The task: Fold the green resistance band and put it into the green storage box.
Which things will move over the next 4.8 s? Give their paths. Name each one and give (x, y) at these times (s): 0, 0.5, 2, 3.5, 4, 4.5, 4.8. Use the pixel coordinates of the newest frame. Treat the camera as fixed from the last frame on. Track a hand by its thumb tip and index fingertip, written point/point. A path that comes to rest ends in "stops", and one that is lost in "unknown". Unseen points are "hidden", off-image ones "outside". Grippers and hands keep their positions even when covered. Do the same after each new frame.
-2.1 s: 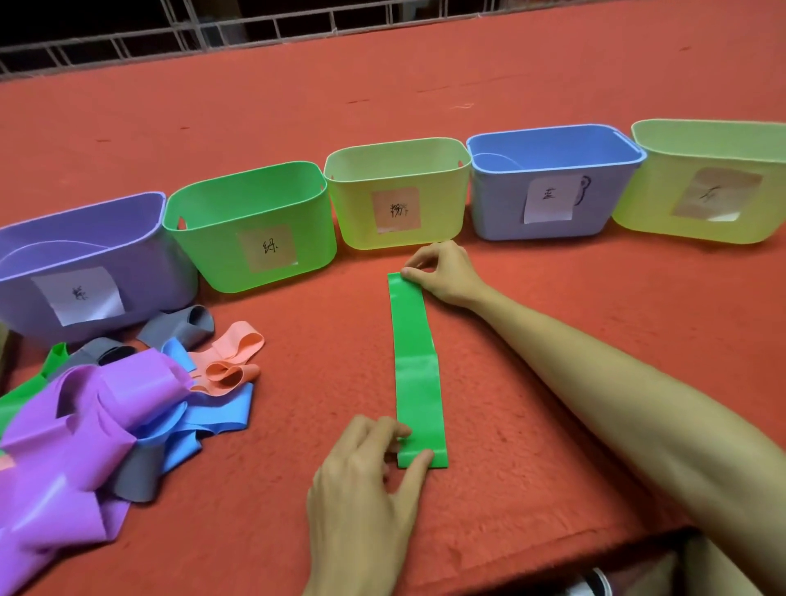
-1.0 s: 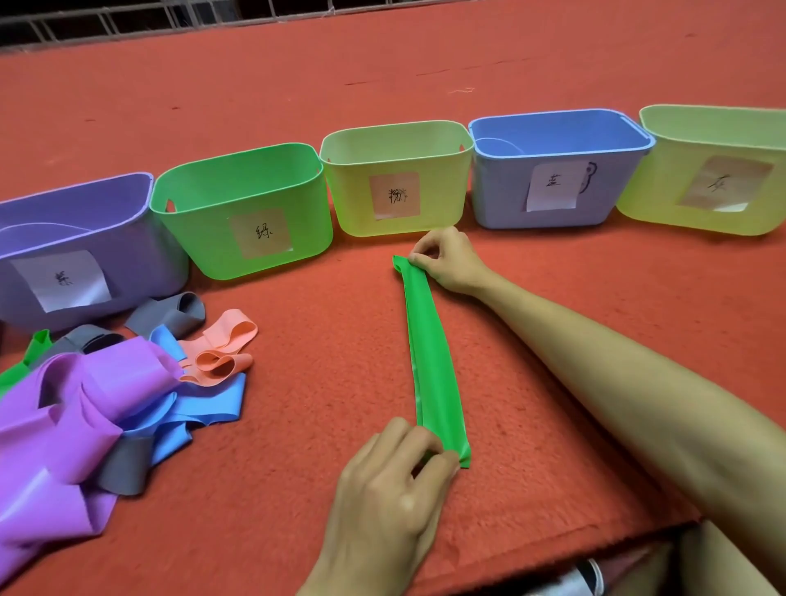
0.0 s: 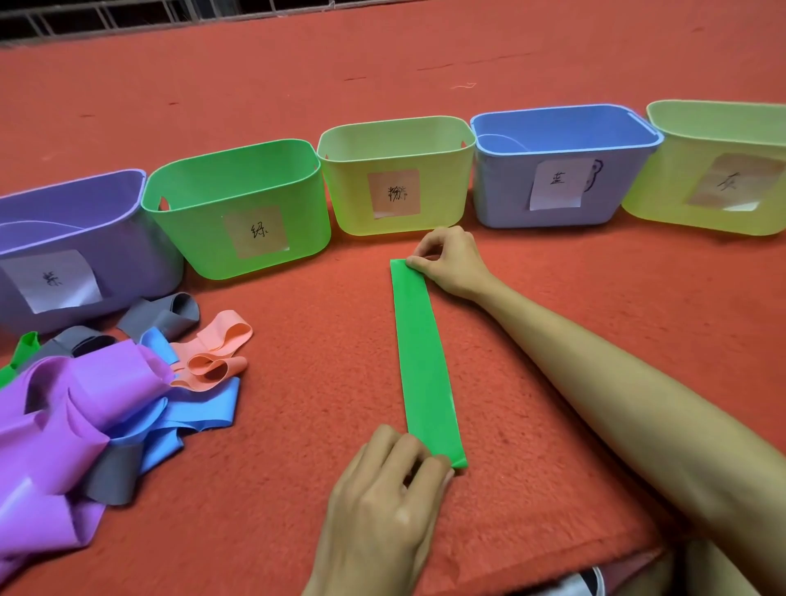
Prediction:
green resistance band: (426, 359) (434, 363) (430, 372) stops
left hand: (446, 465)/(436, 470) (451, 479)/(451, 473) (403, 263)/(404, 265) (405, 264)/(405, 266) (406, 270)/(405, 271) (408, 277)/(406, 276) (410, 277)/(408, 273)
right hand: (411, 260)/(416, 263) (420, 256)/(418, 259) (418, 263)/(417, 261) (418, 269)/(420, 268) stops

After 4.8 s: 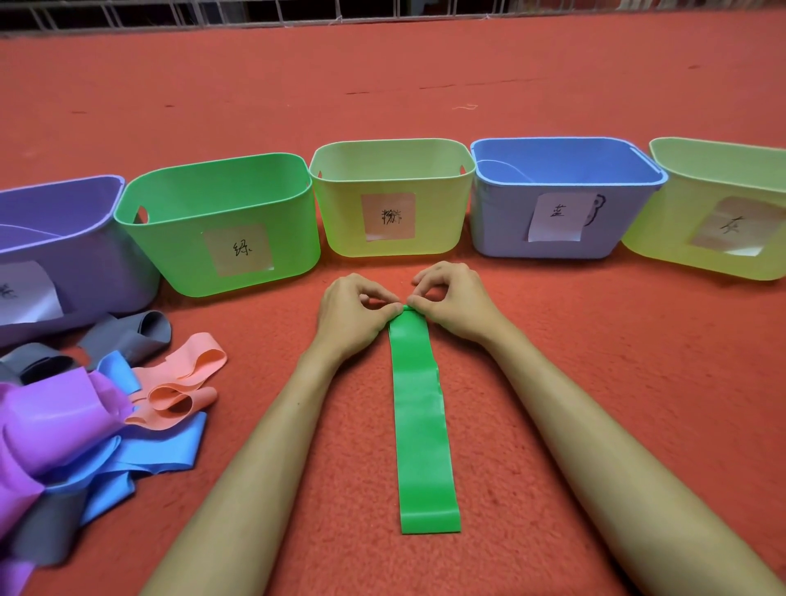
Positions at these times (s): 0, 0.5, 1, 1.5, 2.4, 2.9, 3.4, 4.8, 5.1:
left hand: (400, 305)/(398, 302) (402, 310)/(397, 307) (402, 311)/(396, 309) (399, 314)/(396, 308) (389, 309)/(394, 308) (387, 312)/(390, 315) (390, 316)/(392, 316) (403, 332)/(401, 326) (398, 331)/(397, 323)
right hand: (411, 301)/(414, 303) (410, 310)/(411, 308) (410, 308)/(411, 308) (411, 315)/(409, 311) (415, 314)/(413, 313) (416, 310)/(416, 310) (418, 317)/(417, 314) (410, 326)/(410, 324) (409, 326)/(408, 323)

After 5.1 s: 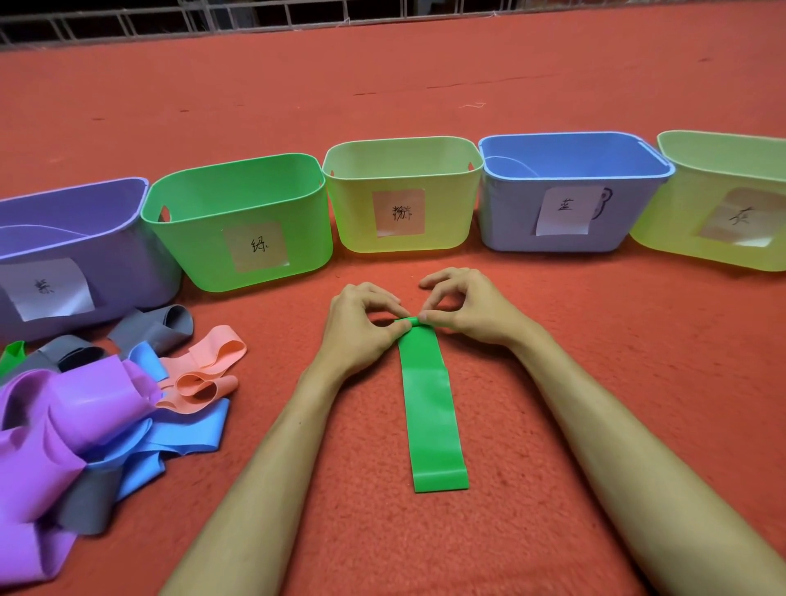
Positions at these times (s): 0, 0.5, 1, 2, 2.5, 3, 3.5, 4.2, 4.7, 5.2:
green resistance band: (430, 401) (430, 403) (430, 405) (422, 386) (423, 387) (423, 390) (424, 391) (418, 377) stops
left hand: (408, 323)/(408, 315) (407, 324)/(407, 320) (410, 332)/(410, 323) (400, 329)/(404, 316) (399, 327)/(402, 322) (400, 328)/(401, 326) (404, 338)/(405, 329) (398, 318)/(400, 318) (400, 335)/(402, 327) (404, 335)/(405, 325)

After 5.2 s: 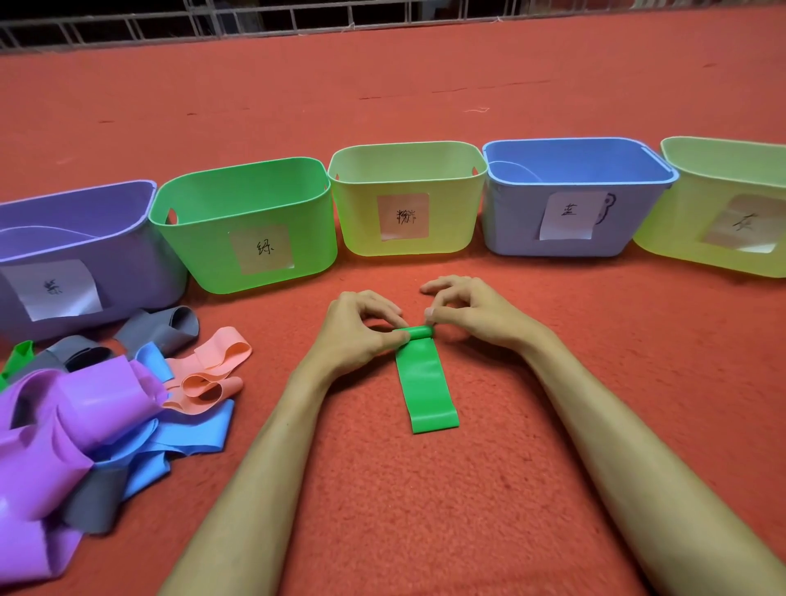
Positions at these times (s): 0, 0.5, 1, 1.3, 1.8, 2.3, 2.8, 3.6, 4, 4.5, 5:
green resistance band: (424, 376) (422, 368) (424, 369) (423, 370) (415, 351) (415, 351) (416, 349) (418, 348) (419, 350) (420, 354) (421, 356)
left hand: (407, 338)/(409, 327) (407, 328)/(406, 322) (406, 336)/(406, 329) (404, 338)/(405, 331) (399, 328)/(400, 319) (398, 321)/(403, 317) (398, 317)/(400, 318) (402, 330)/(404, 316) (403, 321)/(403, 319) (411, 338)/(407, 328) (409, 338)/(408, 330)
right hand: (424, 317)/(425, 327) (426, 325)/(422, 321) (423, 335)/(422, 324) (427, 316)/(427, 324) (419, 316)/(416, 313) (418, 316)/(416, 313) (415, 319)/(435, 325) (417, 317)/(424, 299) (416, 322)/(411, 314) (416, 324)/(414, 321) (415, 334)/(420, 329)

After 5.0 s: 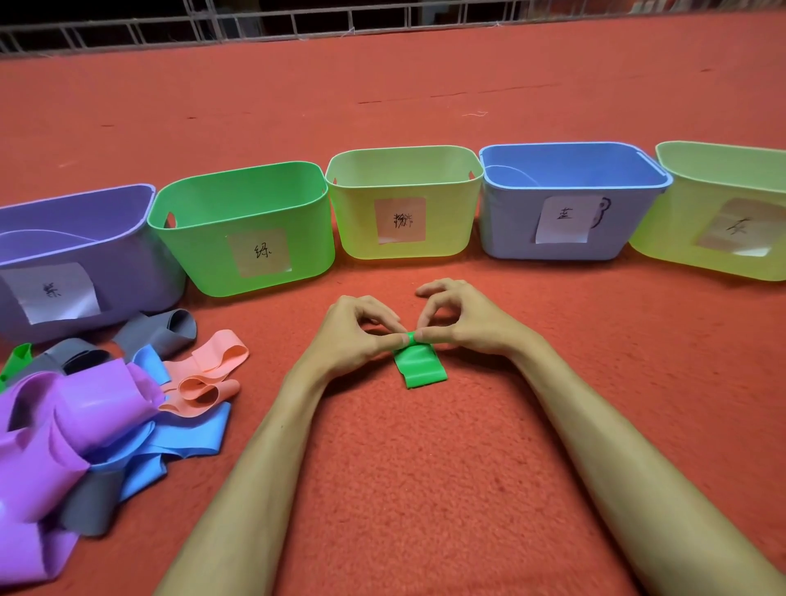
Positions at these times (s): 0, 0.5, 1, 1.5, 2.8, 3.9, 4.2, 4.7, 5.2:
green resistance band: (418, 359) (413, 347) (416, 351) (405, 329) (406, 304) (387, 305) (369, 285) (208, 175) (210, 226)
left hand: (406, 342)/(405, 334) (403, 336)/(402, 325) (408, 342)/(404, 333) (402, 330)/(401, 317) (390, 308)/(396, 306) (381, 315)/(380, 305) (368, 293)/(367, 284) (203, 185)/(198, 176) (199, 210)/(194, 201)
right hand: (411, 337)/(417, 332) (416, 327)/(412, 322) (419, 332)/(416, 327) (412, 318)/(409, 316) (409, 311)/(409, 298) (394, 311)/(394, 299) (379, 289)/(376, 276) (219, 174)/(215, 167) (232, 217)/(223, 215)

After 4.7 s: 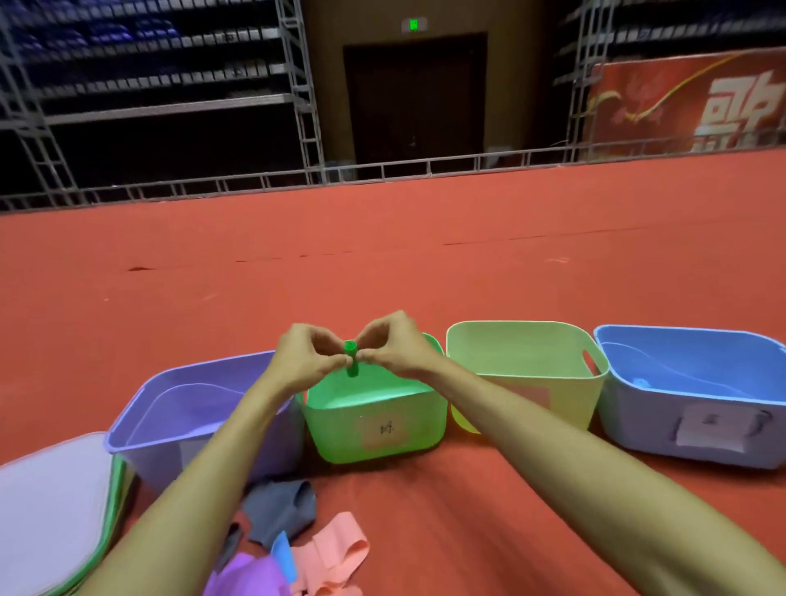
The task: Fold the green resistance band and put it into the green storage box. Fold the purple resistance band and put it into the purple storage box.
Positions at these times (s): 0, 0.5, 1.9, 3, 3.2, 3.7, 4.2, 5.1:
green resistance band: (351, 358) (338, 391) hidden hidden hidden hidden hidden hidden
purple resistance band: (255, 578) (255, 578) (255, 578) (419, 497) (544, 524) (632, 582) (662, 550) (649, 525)
left hand: (347, 366)/(344, 359) (331, 376)/(330, 370) (302, 468)/(277, 497) outside/(439, 560) outside (617, 580)/outside (564, 573)/(594, 581) (506, 587)/(522, 573)
right hand: (360, 357)/(358, 350) (355, 381)/(349, 380) (322, 539)/(330, 536) (411, 381)/(438, 398) (551, 378)/(581, 395) (647, 504)/(617, 475) (730, 504)/(754, 480) outside/(753, 451)

